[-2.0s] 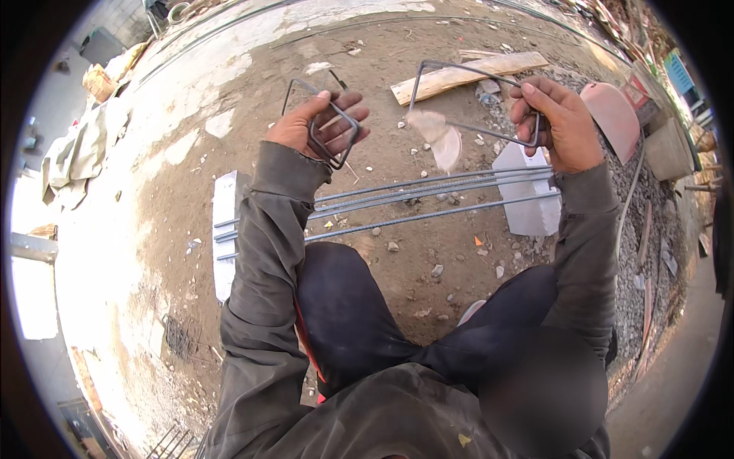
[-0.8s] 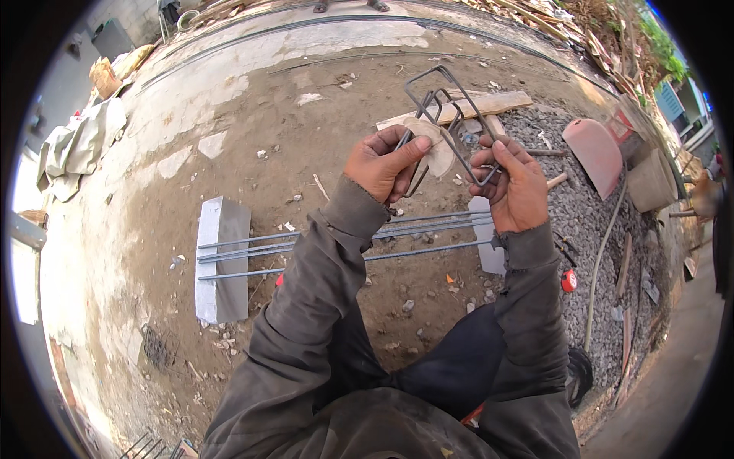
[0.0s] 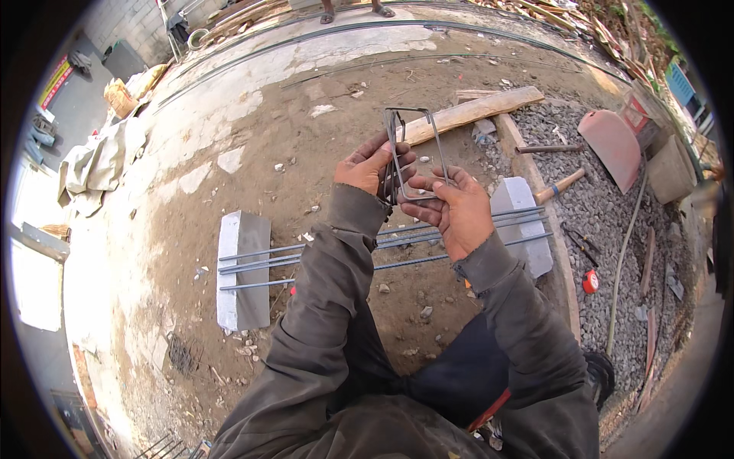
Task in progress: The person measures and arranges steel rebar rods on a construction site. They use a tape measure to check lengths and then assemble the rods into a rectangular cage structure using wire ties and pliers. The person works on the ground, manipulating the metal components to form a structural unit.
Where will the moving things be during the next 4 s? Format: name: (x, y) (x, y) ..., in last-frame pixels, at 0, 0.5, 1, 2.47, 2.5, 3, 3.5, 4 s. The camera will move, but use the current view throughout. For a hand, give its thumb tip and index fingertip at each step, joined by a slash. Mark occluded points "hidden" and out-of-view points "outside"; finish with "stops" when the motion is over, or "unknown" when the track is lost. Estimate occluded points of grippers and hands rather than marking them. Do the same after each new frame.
rectangular steel stirrup: (419, 156) (414, 158) (406, 159) (456, 154) (456, 154) (466, 166) (430, 181) (447, 178)
rectangular steel stirrup: (396, 155) (400, 157) (389, 165) (447, 165) (446, 165) (446, 175) (428, 183) (441, 185)
rectangular steel stirrup: (391, 157) (395, 158) (385, 166) (405, 166) (402, 165) (385, 165) (405, 174) (406, 169)
left hand: (386, 145)/(392, 134) (390, 140)/(398, 137) (374, 130)/(394, 138) (389, 126)/(405, 141) (384, 125)/(402, 139) (373, 125)/(390, 137) (401, 139)/(415, 152) (426, 149)/(425, 148)
right hand: (439, 181)/(435, 169) (425, 173)/(421, 172) (431, 163)/(426, 160) (452, 157)/(463, 149) (452, 158)/(463, 150) (454, 167)/(463, 154) (423, 183)/(414, 165) (453, 159)/(436, 147)

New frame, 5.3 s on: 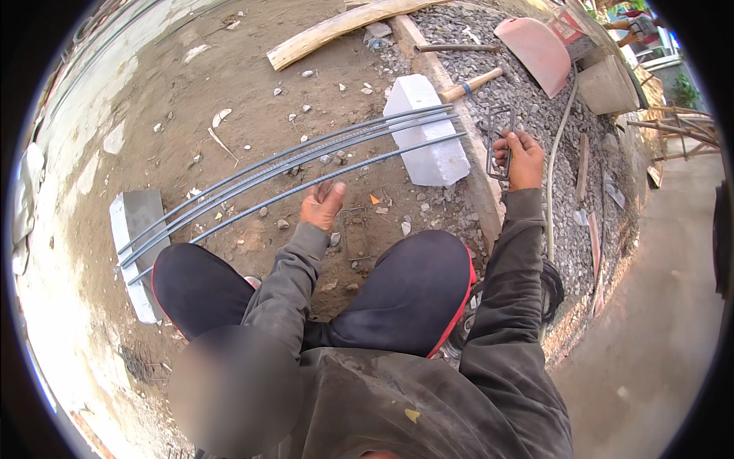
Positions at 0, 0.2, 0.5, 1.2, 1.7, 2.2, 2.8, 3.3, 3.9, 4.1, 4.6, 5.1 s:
rectangular steel stirrup: (500, 145) (503, 152) (476, 127) (393, 137) (395, 141) (393, 144) (399, 135) stops
rectangular steel stirrup: (498, 149) (501, 155) (475, 130) (390, 139) (393, 144) (391, 147) (397, 137) (390, 133) (395, 138) stops
rectangular steel stirrup: (352, 224) (359, 235) (359, 235) (359, 235) (359, 235) (359, 235) (359, 235) (359, 235) (359, 235) (359, 235) (409, 190) (356, 85)
bundle of long steel rebar rods: (289, 170) (297, 165) (289, 168) (290, 178) (288, 179) (288, 182) (299, 173) (314, 162) (304, 170) (268, 186) stops
left hand: (335, 181)/(325, 173) (266, 167)/(290, 153) (271, 165)/(286, 151) (284, 165)/(301, 160) (297, 169)/(309, 169) (297, 163)/(314, 166) (356, 138)/(346, 131) (351, 115)/(345, 116) (374, 128)/(376, 101) (352, 141)/(353, 109) (387, 160)/(379, 150) (296, 56)/(336, 84)
right hand: (511, 136)/(503, 133) (506, 130)/(501, 130) (487, 111)/(482, 115) (396, 118)/(405, 118) (376, 127)/(399, 119) (396, 139)/(407, 128) (406, 161)/(413, 160) (412, 155)/(410, 161) (376, 230)/(380, 221) (366, 235)/(376, 229) (425, 189)/(426, 185) (375, 55)/(379, 51)

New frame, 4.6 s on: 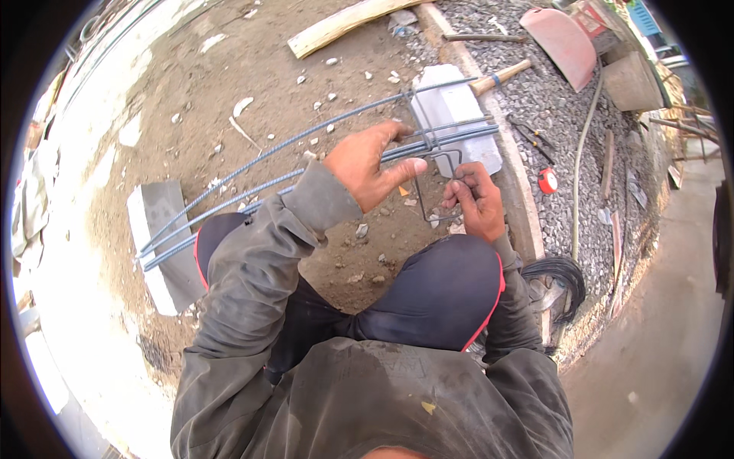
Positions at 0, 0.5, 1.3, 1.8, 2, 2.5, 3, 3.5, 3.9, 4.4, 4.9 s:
rectangular steel stirrup: (438, 185) (391, 77) (285, 48) (261, 65) (262, 71) (273, 78) (269, 64) (341, 66) (344, 39) (278, 54) (556, 147)
left hand: (419, 155)/(409, 143) (321, 44)/(368, 76) (240, 46)/(263, 65) (176, 63)/outside (201, 41)/outside (229, 44)/(309, 15) (195, 58)/(249, 16) (275, 28)/(347, 11) (321, 65)/(290, 56) (250, 82)/(261, 83) (358, 182)/(370, 182)
right hand: (455, 183)/(455, 179) (408, 44)/(411, 40) (318, 4)/(340, 11) (300, 18)/(311, 29) (294, 28)/(304, 40) (299, 34)/(305, 41) outside/(364, 17) (344, 43)/(350, 36) outside/(380, 4) (299, 9)/(305, 4) (555, 122)/(551, 113)

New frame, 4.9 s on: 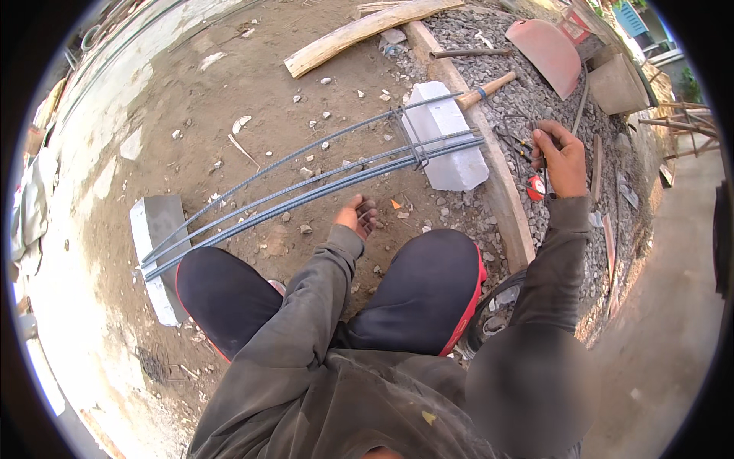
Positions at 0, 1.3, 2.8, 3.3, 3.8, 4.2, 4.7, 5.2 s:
rectangular steel stirrup: (414, 138) (414, 138) (414, 138) (414, 138) (414, 138) (414, 138) (416, 137) (397, 137)
rectangular steel stirrup: (408, 140) (408, 140) (408, 140) (408, 140) (408, 140) (408, 140) (411, 139) (393, 139)
rectangular steel stirrup: (539, 155) (532, 138) (491, 125) (492, 122) (492, 124) (461, 130) (426, 134) (407, 133)
left hand: (355, 197)/(366, 196) (272, 170)/(316, 129) (265, 166)/(309, 121) (265, 166)/(310, 121) (267, 167)/(312, 121) (262, 168)/(306, 123) (264, 169)/(306, 127) (262, 173)/(299, 133)
right hand: (538, 132)/(534, 124) (528, 123)/(536, 117) (500, 143)/(497, 132) (496, 139)/(492, 129) (494, 138)/(486, 132) (475, 152)/(469, 146) (435, 156)/(455, 139) (415, 158)/(434, 138)

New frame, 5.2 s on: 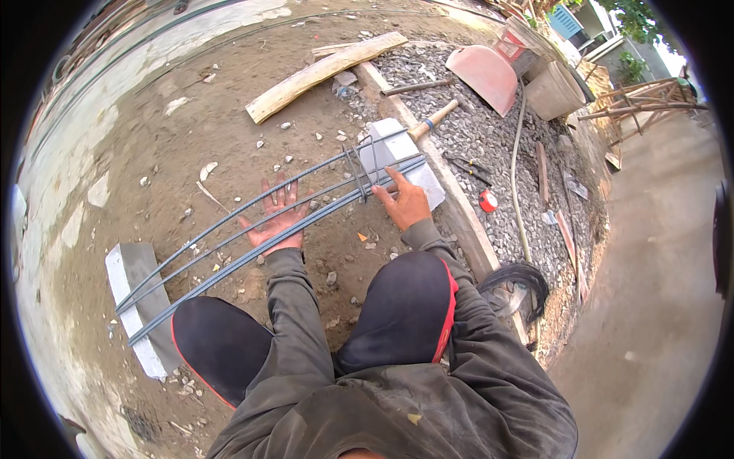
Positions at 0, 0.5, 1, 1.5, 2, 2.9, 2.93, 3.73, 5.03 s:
rectangular steel stirrup: (356, 173) (363, 177) (363, 177) (363, 177) (363, 177) (344, 183) (357, 180) hidden hidden
rectangular steel stirrup: (352, 176) (354, 181) (354, 181) (354, 181) (354, 181) (317, 204) (319, 205) hidden hidden
rectangular steel stirrup: (367, 168) (371, 177) (371, 177) (371, 177) (371, 177) (327, 199) (328, 200) hidden hidden
bundle of long steel rebar rods: (272, 221) (276, 225) (282, 218) (275, 219) (277, 226) (232, 228) stops
left hand: (236, 217)/(267, 177) (242, 219)/(277, 179) (298, 225)/(310, 219) (281, 236)/(294, 236) (292, 246)/(300, 242) (313, 192)/(307, 204) (317, 189)/(310, 202) (161, 268)/(170, 279) (137, 404)/(134, 410)
right hand: (375, 189)/(390, 170) (393, 194)/(386, 174) (441, 161)/(437, 155) (429, 175)/(425, 161) (430, 152)/(430, 144) (337, 180)/(340, 174) (349, 176)/(351, 170) (313, 189)/(328, 184) (315, 195)/(320, 187)

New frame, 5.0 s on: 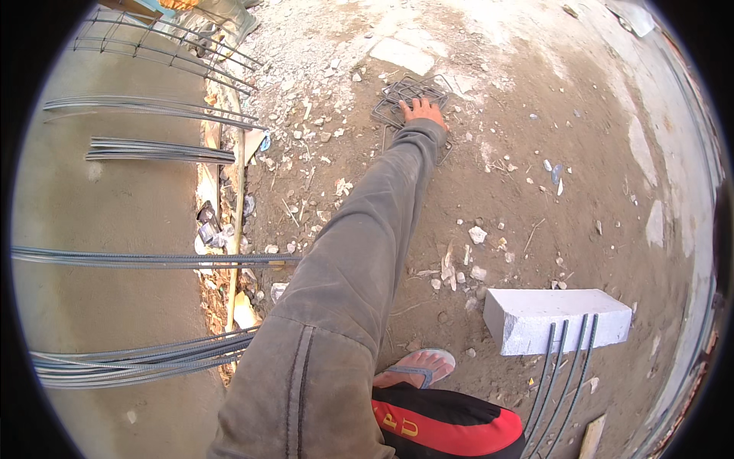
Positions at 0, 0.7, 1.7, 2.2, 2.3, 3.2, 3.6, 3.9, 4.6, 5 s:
bundle of long steel rebar rods: (562, 384) (562, 384) (562, 384) (562, 384) (562, 384) (562, 384) (562, 384) (529, 403) (531, 404) (540, 407)
rectangular steel stirrup: (422, 106) (350, 178) hidden hidden hidden (608, 411) (573, 312) (579, 293) (580, 282) (592, 307)
left hand: (440, 120)/(432, 104) (341, 138)/(340, 135) unknown

